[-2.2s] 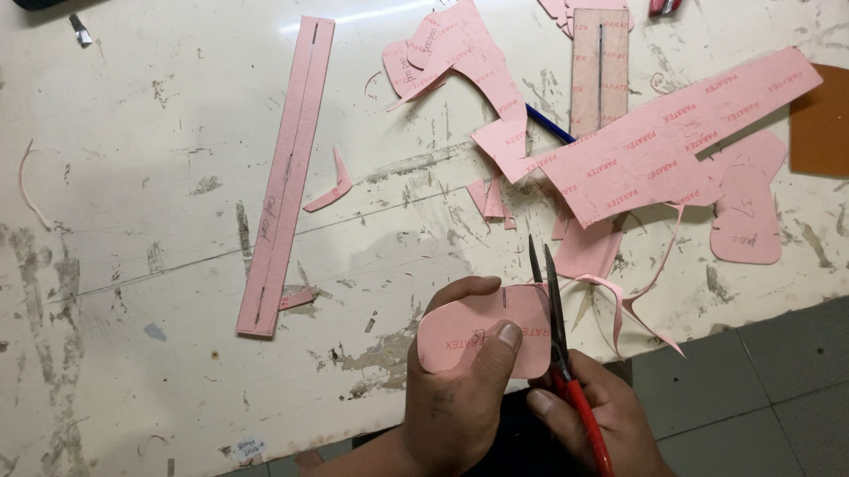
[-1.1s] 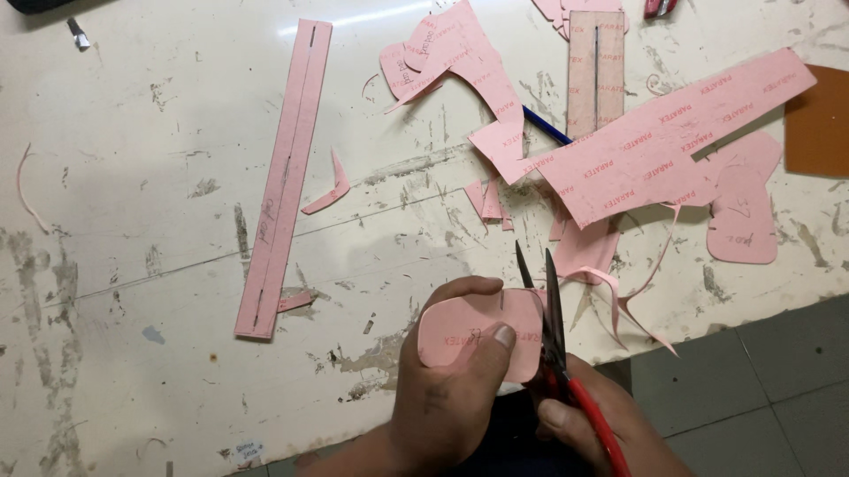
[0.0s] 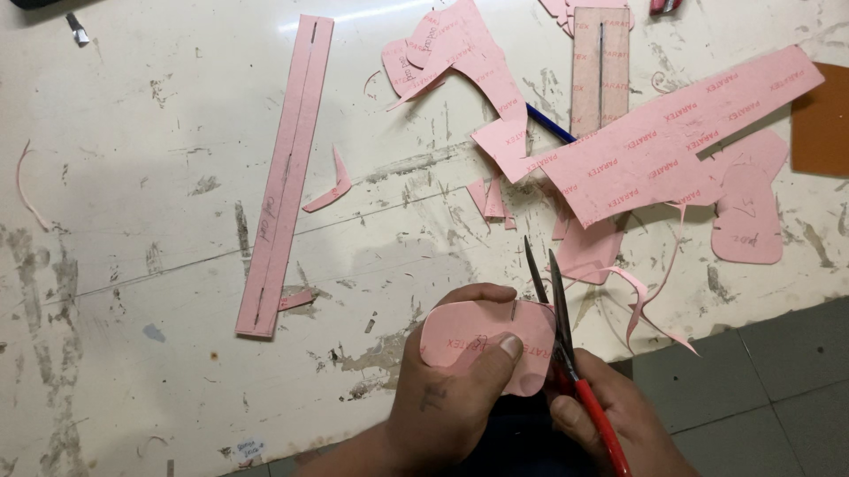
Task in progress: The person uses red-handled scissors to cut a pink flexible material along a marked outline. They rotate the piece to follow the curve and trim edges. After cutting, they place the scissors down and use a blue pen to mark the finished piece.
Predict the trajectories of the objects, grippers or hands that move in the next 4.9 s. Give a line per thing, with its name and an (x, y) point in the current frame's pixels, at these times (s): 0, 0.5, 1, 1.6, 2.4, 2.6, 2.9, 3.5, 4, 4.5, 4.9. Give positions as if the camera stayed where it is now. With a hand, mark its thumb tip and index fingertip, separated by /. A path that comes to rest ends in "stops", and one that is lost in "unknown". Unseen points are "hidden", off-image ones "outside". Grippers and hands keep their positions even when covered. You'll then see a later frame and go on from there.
rounded pink pattern piece: (488, 343) (486, 341) (488, 340) (492, 318) (493, 311) (493, 308) (491, 307) (491, 305) (501, 316) stops
left hand: (508, 343)/(510, 298) (504, 346)/(511, 299) (505, 347)/(517, 303) (514, 331)/(530, 317) (518, 332)/(531, 330) (517, 335)/(528, 324) (514, 336)/(527, 325) (508, 332)/(526, 322) (520, 343)/(532, 330) stops
right hand: (556, 398)/(544, 351) (560, 399)/(551, 362) (563, 404)/(555, 372) (564, 397)/(554, 361) (563, 403)/(553, 374) (565, 406)/(558, 379) (569, 411)/(567, 390) (567, 414)/(570, 396) (566, 411)/(558, 383) (570, 416)/(570, 398) (567, 416)/(577, 402)

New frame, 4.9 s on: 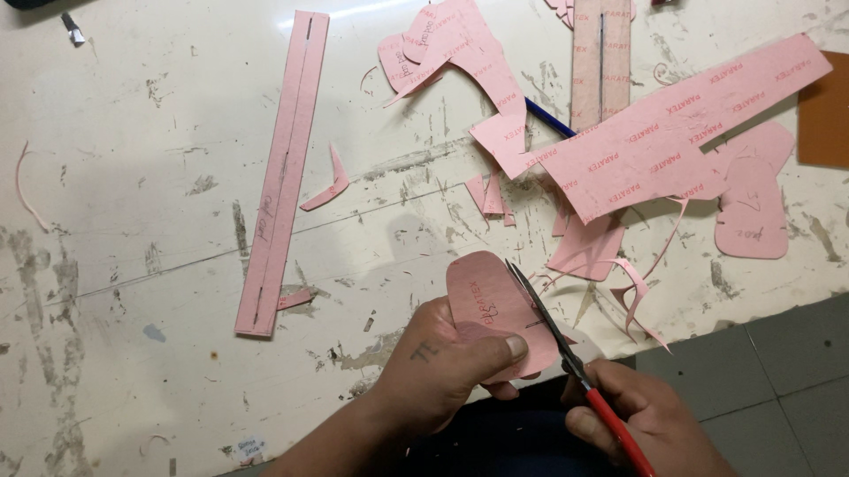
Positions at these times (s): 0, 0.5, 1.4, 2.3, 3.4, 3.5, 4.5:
red-handled scissors: (577, 371) (576, 371) (579, 379) (582, 404) (615, 327) (614, 329) (529, 329)
rounded pink pattern piece: (499, 315) (498, 314) (509, 332) (520, 384) (426, 188) (427, 186) (451, 173)
left hand: (515, 343)/(535, 327) (511, 344)/(529, 326) (511, 323)/(533, 312) (529, 374)/(549, 358) (432, 221)/(437, 192) (433, 218)/(438, 190) (432, 195)/(453, 176)
right hand: (569, 417)/(579, 402) (565, 416)/(582, 406) (567, 420)/(565, 380) (563, 439)/(571, 417) (589, 353)/(593, 346) (591, 357)/(595, 345) (542, 346)/(544, 308)

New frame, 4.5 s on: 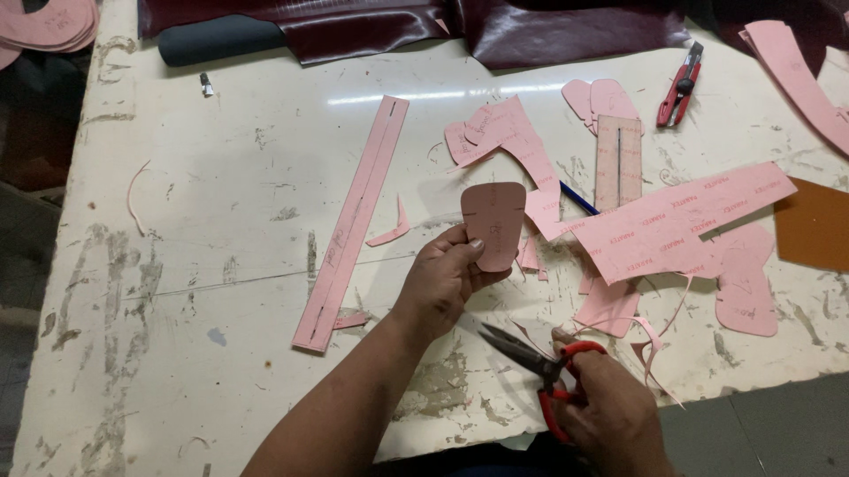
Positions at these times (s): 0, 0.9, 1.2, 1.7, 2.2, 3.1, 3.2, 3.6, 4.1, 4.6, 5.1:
red-handled scissors: (549, 370) (697, 325) (659, 310) (667, 317) (686, 311) (618, 330) (616, 329) (616, 305) (603, 348) (596, 391) (599, 394)
rounded pink pattern piece: (494, 225) (585, 332) (568, 359) (551, 314) (545, 298) (498, 248) (500, 249) (537, 285) (552, 325) (553, 328) (555, 331)
left hand: (476, 241)/(493, 228) (550, 337)/(576, 325) (548, 344)/(564, 316) (529, 329)/(542, 299) (494, 256)/(567, 254) (457, 234)/(506, 214) (459, 235)/(507, 216) (499, 266)/(555, 256) (536, 305)/(555, 290) (539, 309)/(559, 292) (543, 313)/(560, 299)
right hand: (560, 387)/(565, 351) (653, 346)/(648, 329) (622, 333)/(619, 317) (613, 333)/(619, 320) (623, 323)/(632, 308) (574, 349)/(587, 330) (573, 349)/(586, 329) (575, 330)/(574, 321) (595, 363)/(569, 370) (574, 417)/(571, 401) (582, 419)/(578, 407)

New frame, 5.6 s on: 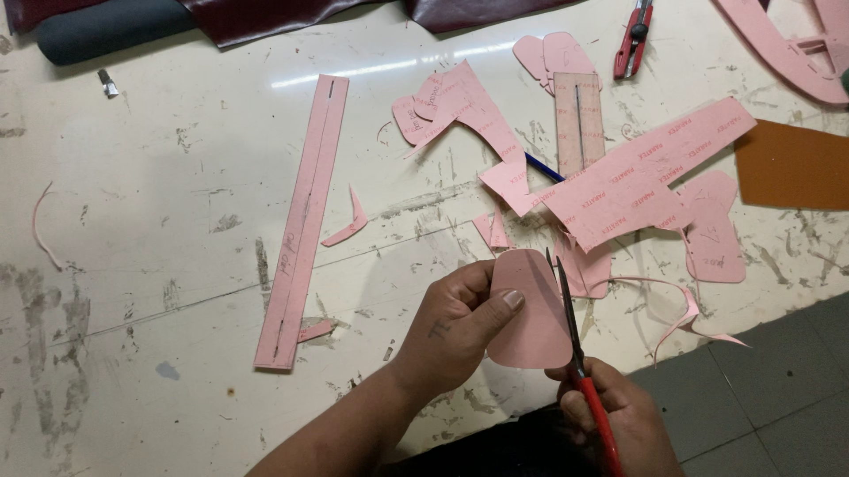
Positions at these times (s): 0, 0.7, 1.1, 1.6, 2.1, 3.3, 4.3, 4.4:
red-handled scissors: (578, 362) (584, 365) (583, 365) (584, 361) (585, 355) (575, 360) (618, 328) (630, 299)
rounded pink pattern piece: (529, 311) (530, 315) (531, 316) (533, 321) (528, 304) (511, 290) (503, 278) (513, 287)
left hand: (515, 296)/(528, 278) (516, 297)/(533, 284) (517, 298)/(531, 286) (520, 304)/(535, 293) (511, 292)/(523, 276) (495, 275)/(512, 256) (488, 274)/(484, 252) (495, 281)/(495, 258)
right hand: (576, 382)/(560, 374) (570, 395)/(569, 385) (566, 392)/(568, 385) (570, 389)/(568, 386) (576, 385)/(572, 380) (565, 391)/(564, 381) (599, 355)/(587, 344) (585, 345)/(589, 321)

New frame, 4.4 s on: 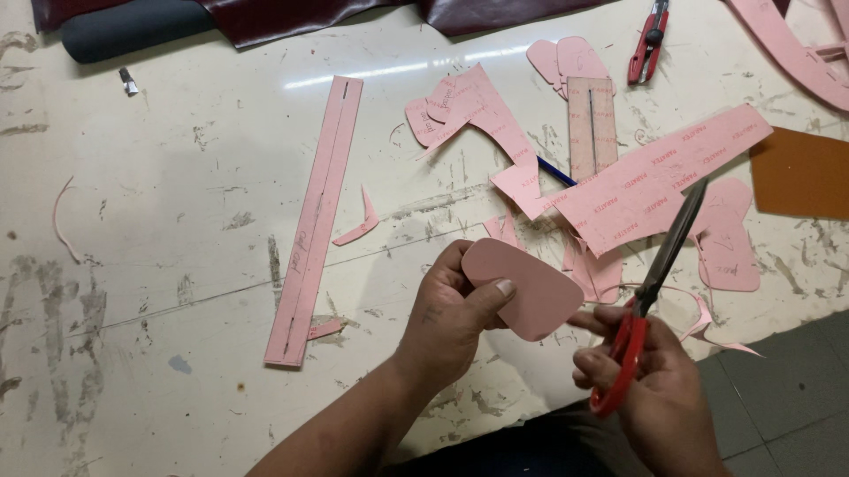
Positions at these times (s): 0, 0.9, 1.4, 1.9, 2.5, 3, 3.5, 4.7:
red-handled scissors: (641, 305) (618, 349) (603, 403) (599, 409) (604, 407) (608, 410) (608, 406) (626, 352)
rounded pink pattern piece: (523, 289) (517, 277) (553, 336) (556, 346) (562, 360) (567, 374) (571, 387) (516, 300)
left hand: (505, 283)/(505, 260) (504, 291)/(508, 258) (560, 345)/(552, 315) (563, 356)/(551, 325) (574, 368)/(559, 338) (581, 382)/(566, 348) (581, 398)/(568, 359) (501, 296)/(513, 265)
right hand: (594, 349)/(598, 325) (626, 378)/(594, 344) (604, 438)/(574, 403) (593, 452)/(579, 415) (596, 444)/(587, 419) (600, 445)/(589, 417) (601, 436)/(588, 420) (606, 384)/(612, 358)

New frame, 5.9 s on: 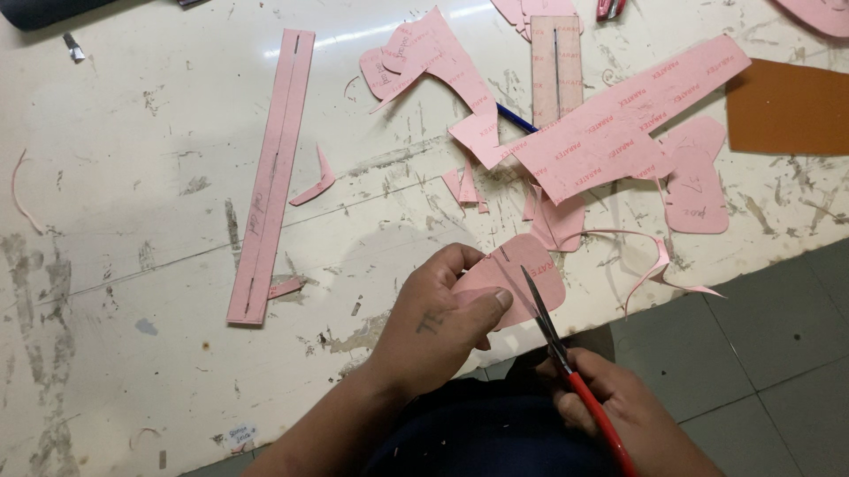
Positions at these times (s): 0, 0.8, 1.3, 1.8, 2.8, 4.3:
rounded pink pattern piece: (511, 282) (507, 283) (507, 284) (507, 281) (509, 286) (530, 315)
left hand: (502, 294)/(498, 279) (501, 296)/(498, 283) (501, 296)/(498, 278) (500, 297)/(497, 276) (502, 300)/(499, 279) (508, 313)/(498, 311)
right hand: (552, 399)/(546, 368) (559, 401)/(551, 373) (559, 399)/(556, 373) (557, 403)/(544, 372) (558, 401)/(552, 373) (604, 383)/(546, 385)

